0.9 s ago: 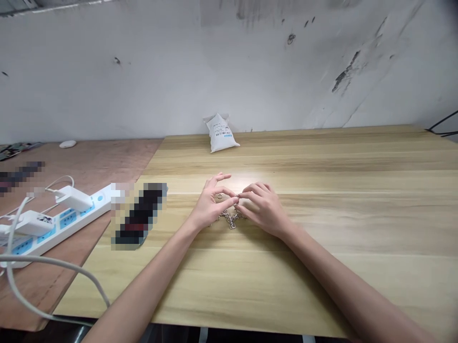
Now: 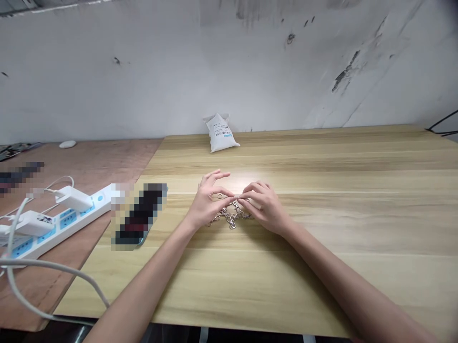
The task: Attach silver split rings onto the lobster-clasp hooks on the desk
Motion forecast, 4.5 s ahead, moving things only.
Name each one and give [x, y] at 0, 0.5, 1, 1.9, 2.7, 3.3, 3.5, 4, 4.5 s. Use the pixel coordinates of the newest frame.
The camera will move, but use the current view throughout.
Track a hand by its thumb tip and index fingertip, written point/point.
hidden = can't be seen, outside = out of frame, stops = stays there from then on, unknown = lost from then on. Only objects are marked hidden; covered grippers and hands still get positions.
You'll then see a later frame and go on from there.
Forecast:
silver lobster-clasp hook: [236, 197] [236, 198] [240, 199] [266, 197] [271, 213] hidden hidden hidden hidden
silver lobster-clasp hook: hidden hidden hidden hidden hidden [250, 200] [249, 200] [244, 198] [241, 199]
left hand: [235, 198]/[235, 199] [233, 197]/[237, 199] [237, 200]/[239, 199] [222, 196]/[225, 193] [220, 196]/[219, 197] [223, 189]/[227, 189] [222, 189]/[226, 186] [228, 196]/[229, 197] [230, 197]/[233, 199]
right hand: [239, 201]/[237, 202] [238, 199]/[235, 207] [243, 199]/[244, 210] [267, 196]/[271, 203] [282, 219]/[283, 218] [262, 199]/[248, 194] [257, 198]/[249, 201] [247, 198]/[246, 200] [245, 199]/[244, 201]

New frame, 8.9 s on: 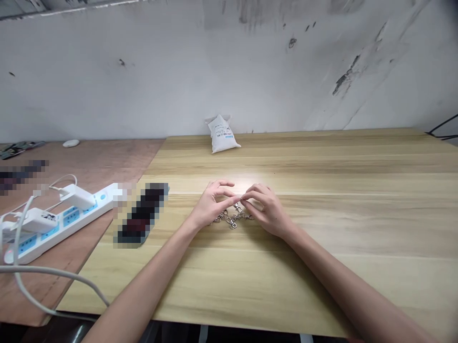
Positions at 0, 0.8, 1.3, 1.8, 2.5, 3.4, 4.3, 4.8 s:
left hand: [239, 199]/[238, 201] [238, 199]/[237, 199] [231, 197]/[233, 203] [234, 198]/[235, 201] [237, 203]/[241, 205] [234, 201]/[235, 204] [233, 197]/[234, 201] [225, 196]/[226, 200]
right hand: [244, 201]/[241, 204] [245, 197]/[244, 201] [243, 197]/[245, 203] [239, 203]/[240, 206] [244, 200]/[243, 204] [240, 202]/[241, 205] [240, 204]/[237, 201] [239, 208]/[230, 212]

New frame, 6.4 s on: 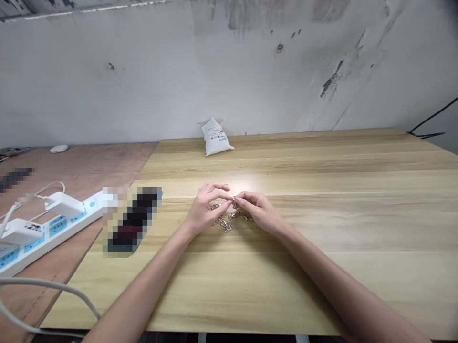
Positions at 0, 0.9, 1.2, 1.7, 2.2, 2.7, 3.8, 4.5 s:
silver lobster-clasp hook: hidden hidden hidden hidden hidden [219, 208] [222, 208] [229, 204]
silver split ring: hidden hidden hidden hidden [226, 201] [217, 193] hidden hidden
left hand: [230, 202]/[233, 202] [228, 201]/[228, 203] [228, 202]/[229, 204] [226, 207]/[228, 208] [225, 203]/[225, 205] [213, 195]/[215, 195] [220, 207]/[224, 208] [228, 205]/[232, 204]
right hand: [235, 199]/[234, 208] [233, 204]/[231, 203] [232, 206]/[229, 210] [231, 211]/[230, 220] [235, 206]/[228, 207] [248, 195]/[244, 197] [242, 201]/[239, 201] [232, 208]/[226, 206]

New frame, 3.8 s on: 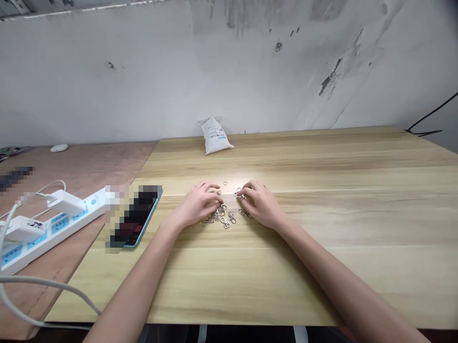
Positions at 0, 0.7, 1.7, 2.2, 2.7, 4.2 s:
right hand: [241, 198]/[238, 198] [231, 205]/[225, 203] [233, 204]/[232, 209] [235, 203]/[226, 204] [232, 203]/[227, 204] [242, 195]/[239, 193]

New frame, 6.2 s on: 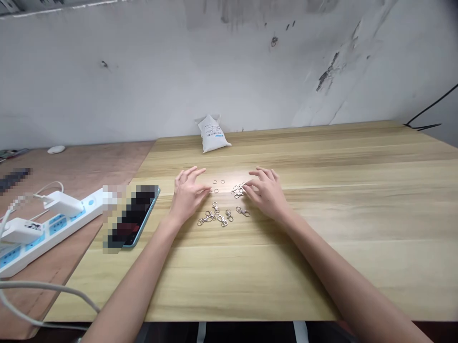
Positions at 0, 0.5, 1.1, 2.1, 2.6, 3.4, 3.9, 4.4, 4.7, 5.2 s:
silver lobster-clasp hook: [215, 207] [217, 209] [228, 200] [227, 205] [228, 202] [230, 195] [219, 200] [232, 185] stops
left hand: [210, 190]/[212, 191] [219, 211]/[221, 213] [227, 201]/[233, 202] [227, 207]/[227, 208] [222, 200]/[225, 203] [221, 197]/[223, 202] [216, 200]/[215, 205] [218, 219]/[221, 220] [221, 212]/[221, 213] [222, 211]/[228, 208]
right hand: [245, 186]/[244, 190] [243, 189]/[242, 190] [227, 203]/[225, 208] [228, 208]/[231, 216] [229, 207]/[233, 211] [239, 191]/[236, 196] [228, 207]/[220, 213] [236, 194]/[237, 199] [234, 201]/[232, 203] [224, 211]/[226, 216]

